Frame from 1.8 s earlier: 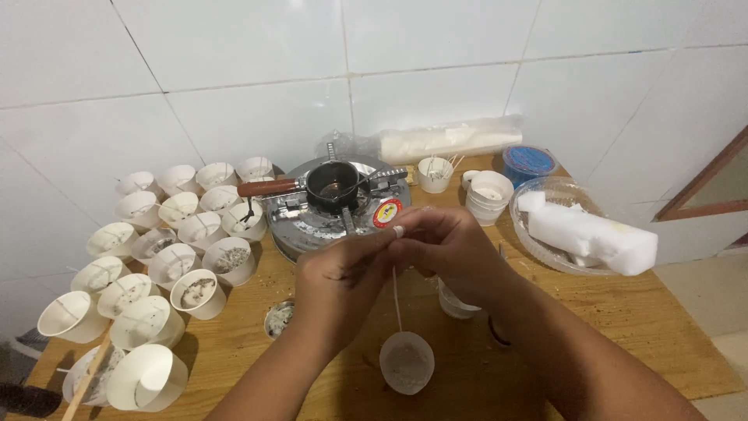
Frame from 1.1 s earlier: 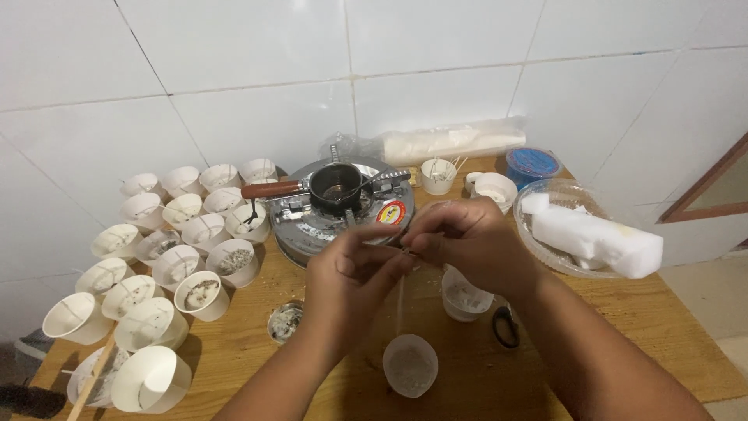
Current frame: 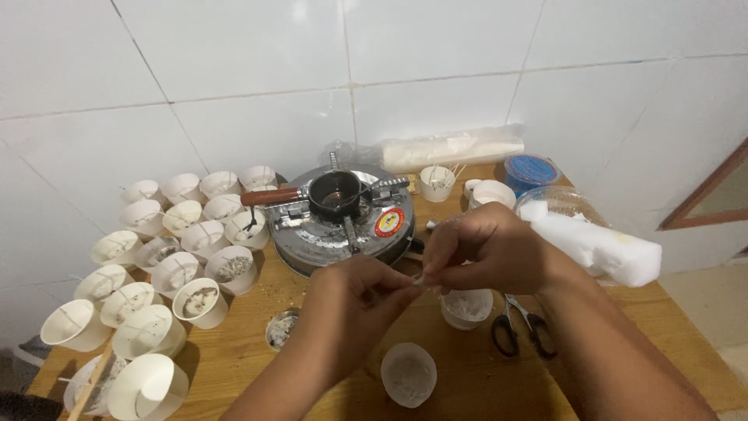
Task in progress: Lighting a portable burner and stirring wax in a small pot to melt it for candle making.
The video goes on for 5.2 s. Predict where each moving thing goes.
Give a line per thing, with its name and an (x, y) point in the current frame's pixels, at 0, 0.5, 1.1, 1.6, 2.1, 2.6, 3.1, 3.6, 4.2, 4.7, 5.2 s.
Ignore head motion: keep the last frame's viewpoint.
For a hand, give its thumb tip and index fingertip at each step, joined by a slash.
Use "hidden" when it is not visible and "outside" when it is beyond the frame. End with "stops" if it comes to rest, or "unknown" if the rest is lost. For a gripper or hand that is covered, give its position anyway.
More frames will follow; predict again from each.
small dark metal pot with wooden handle: (332, 194) (332, 194) (332, 194) (331, 196) (322, 182) (278, 292) (248, 330) (275, 326) (269, 318) (264, 321) (259, 314)
thin white wick strip: (416, 281) (306, 222) (255, 157) (279, 164) (257, 139) (165, 258) (128, 322) hidden hidden hidden hidden
metal spoon: hidden hidden hidden hidden hidden hidden (287, 307) (310, 311) (304, 301) (299, 301) (293, 295)
left hand: (417, 292)/(413, 291) (312, 230)/(310, 222) (255, 160)/(251, 171) (279, 170)/(271, 178) (262, 150)/(256, 158) (176, 271)/(162, 283) (139, 338)/(120, 342) (187, 328)/(168, 344) (184, 328)/(166, 342) (181, 328)/(164, 343) (178, 317)/(159, 336)
right hand: (430, 283)/(436, 278) (421, 244)/(422, 231) (413, 248)/(418, 241) (419, 247)/(425, 246) (417, 245)/(430, 248) (415, 248)/(428, 247) (412, 251)/(441, 253) stops

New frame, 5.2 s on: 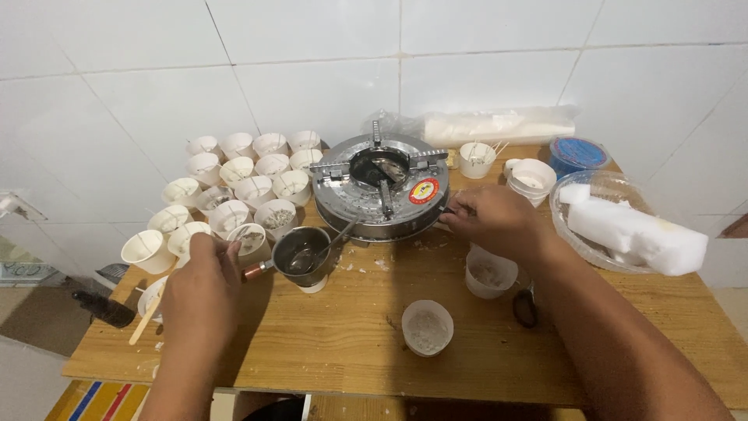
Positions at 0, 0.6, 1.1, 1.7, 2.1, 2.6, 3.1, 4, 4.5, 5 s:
thin white wick strip: hidden hidden (229, 138) (297, 120) (298, 120) (303, 121) (343, 152) (447, 230) (451, 220) (449, 207)
left hand: (234, 247)/(218, 261) (226, 248)/(212, 261) (234, 155)/(241, 163) (307, 174)/(298, 156) (311, 171)/(301, 155) (310, 170)/(302, 154) (309, 133)/(285, 123) (466, 263)/(451, 267) (472, 237)/(483, 240) (445, 220)/(452, 219)
right hand: (444, 215)/(475, 221) (445, 216)/(474, 222) (450, 217)/(462, 223) (447, 218)/(464, 222) (449, 216)/(456, 223) (434, 230)/(446, 236) (449, 195)/(461, 208) (446, 220)/(441, 212) (465, 197)/(463, 198) (475, 184)/(474, 185)

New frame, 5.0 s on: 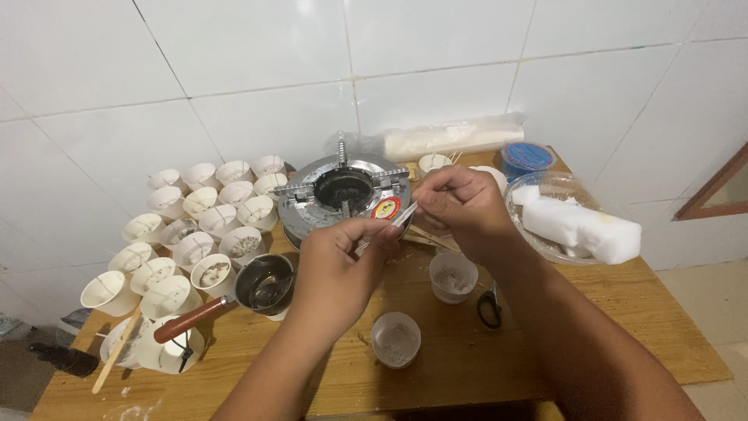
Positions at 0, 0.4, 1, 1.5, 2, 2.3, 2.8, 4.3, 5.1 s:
thin white wick strip: (396, 222) (389, 214) (385, 214) (393, 218) (392, 219) (390, 215) (386, 204) (384, 208) (378, 206)
white printed lighter: hidden (436, 214) (435, 213) (434, 210) (447, 173) (452, 161) (427, 196) (422, 215) (422, 218)
left hand: (391, 235)/(399, 234) (379, 228)/(386, 231) (370, 229)/(378, 232) (380, 233)/(387, 235) (379, 236)/(385, 236) (379, 231)/(385, 235) (370, 222)/(376, 228) (366, 223)/(374, 231) (360, 216)/(366, 221)
right hand: (419, 198)/(419, 199) (416, 183)/(416, 181) (440, 225)/(441, 216) (439, 225)/(443, 207) (456, 185)/(455, 161) (456, 178)/(457, 158) (440, 180)/(409, 190) (408, 186)/(428, 236) (405, 189)/(428, 239)

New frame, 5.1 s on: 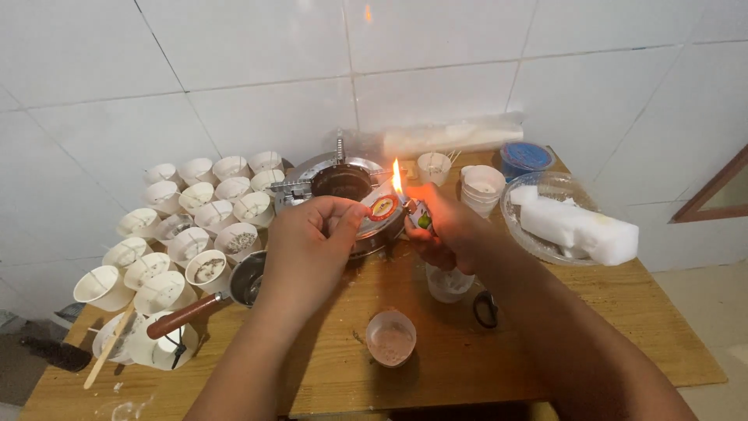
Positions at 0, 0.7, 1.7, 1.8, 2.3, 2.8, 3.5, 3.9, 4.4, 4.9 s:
thin white wick strip: (375, 203) (365, 186) (312, 162) (315, 167) (325, 197) stops
white printed lighter: (420, 216) (423, 211) (459, 176) (460, 176) (461, 175) (449, 174) (441, 214) (431, 219) (429, 217) (430, 226)
left hand: (357, 213)/(363, 218) (345, 202)/(352, 208) (288, 166)/(297, 167) (295, 166)/(301, 169) (312, 144)/(295, 112) (173, 176)/(157, 135) (170, 337)/(162, 322) (167, 339)/(161, 323) (170, 339)/(155, 318) (169, 339)/(156, 314)
right hand: (403, 186)/(425, 237) (422, 163)/(428, 232) (470, 134)/(456, 197) (469, 133)/(456, 196) (471, 129)/(457, 195) (452, 174)/(447, 184) (449, 226)/(459, 213) (427, 220)/(454, 220) (431, 248)/(438, 253) (487, 288)/(512, 306)

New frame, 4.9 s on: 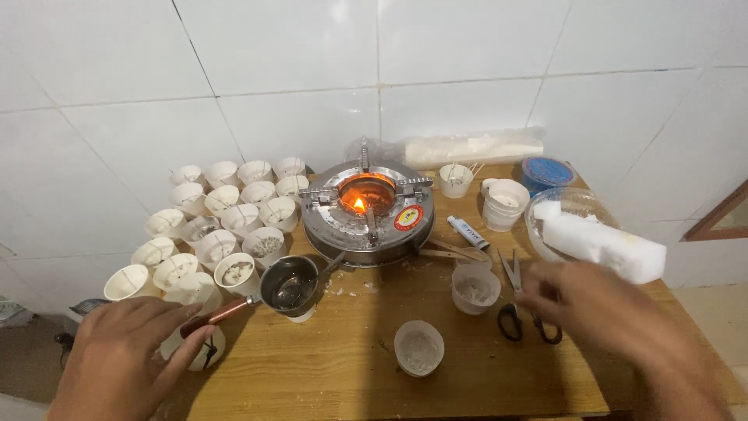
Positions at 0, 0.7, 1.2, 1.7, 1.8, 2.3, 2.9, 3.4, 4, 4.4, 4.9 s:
black-handled scissors: (520, 298) (555, 312) (555, 315) (598, 291) (584, 264) (387, 221) (389, 193) (377, 205) (420, 189) (519, 222) (558, 287)
left hand: (205, 338)/(194, 314) (223, 315)/(216, 293) (219, 321)/(211, 299) (217, 330)/(206, 302) (216, 330)/(205, 303) (206, 330)/(201, 306) (198, 332)/(189, 303) (196, 333)/(186, 307) (211, 338)/(198, 305) (210, 340)/(199, 307) (222, 334)/(213, 306)
right hand: (519, 299)/(544, 317) (567, 328)/(573, 332) (573, 337)/(568, 328) (602, 313)/(608, 302) (598, 292)/(597, 269) (394, 231)/(387, 223) (402, 210)/(412, 207) (371, 222)/(373, 213) (430, 190)/(431, 193) (538, 212)/(521, 222) (561, 292)/(573, 297)

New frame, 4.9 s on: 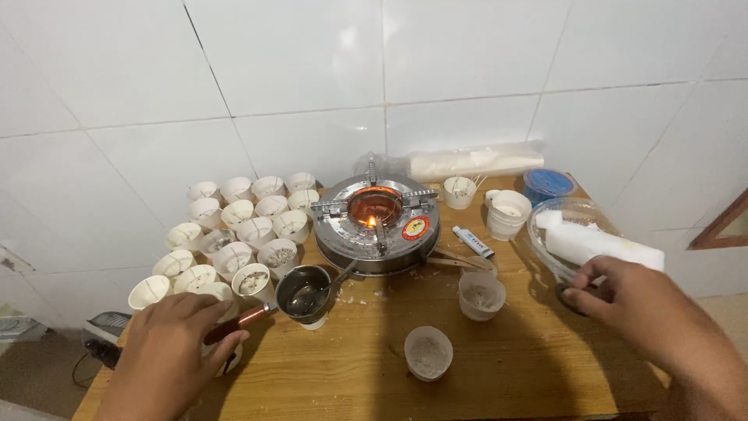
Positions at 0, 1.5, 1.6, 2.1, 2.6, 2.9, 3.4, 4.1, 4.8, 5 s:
small dark metal pot with wooden handle: (303, 294) (305, 293) (307, 292) (325, 231) (365, 192) (366, 196) (370, 203) stops
black-handled scissors: (565, 292) (522, 287) (524, 287) (525, 288) (525, 286) stops
metal spoon: (334, 282) (337, 278) (338, 272) (355, 212) (391, 165) (391, 170) (394, 183) stops
left hand: (243, 338)/(234, 312) (239, 318)/(231, 314) (224, 325)/(226, 307) (260, 253)/(248, 254) (320, 207)/(305, 214) (319, 212)/(307, 220) (325, 223)/(320, 227) (326, 233)/(324, 234) stops
right hand: (567, 296)/(579, 300) (536, 308)/(542, 310) (536, 308)/(544, 314) (538, 311)/(548, 318) (537, 307)/(542, 314) (538, 306)/(542, 315) (541, 306)/(545, 312) (539, 305)/(542, 311) (482, 206)/(486, 214) (453, 171)/(465, 174)

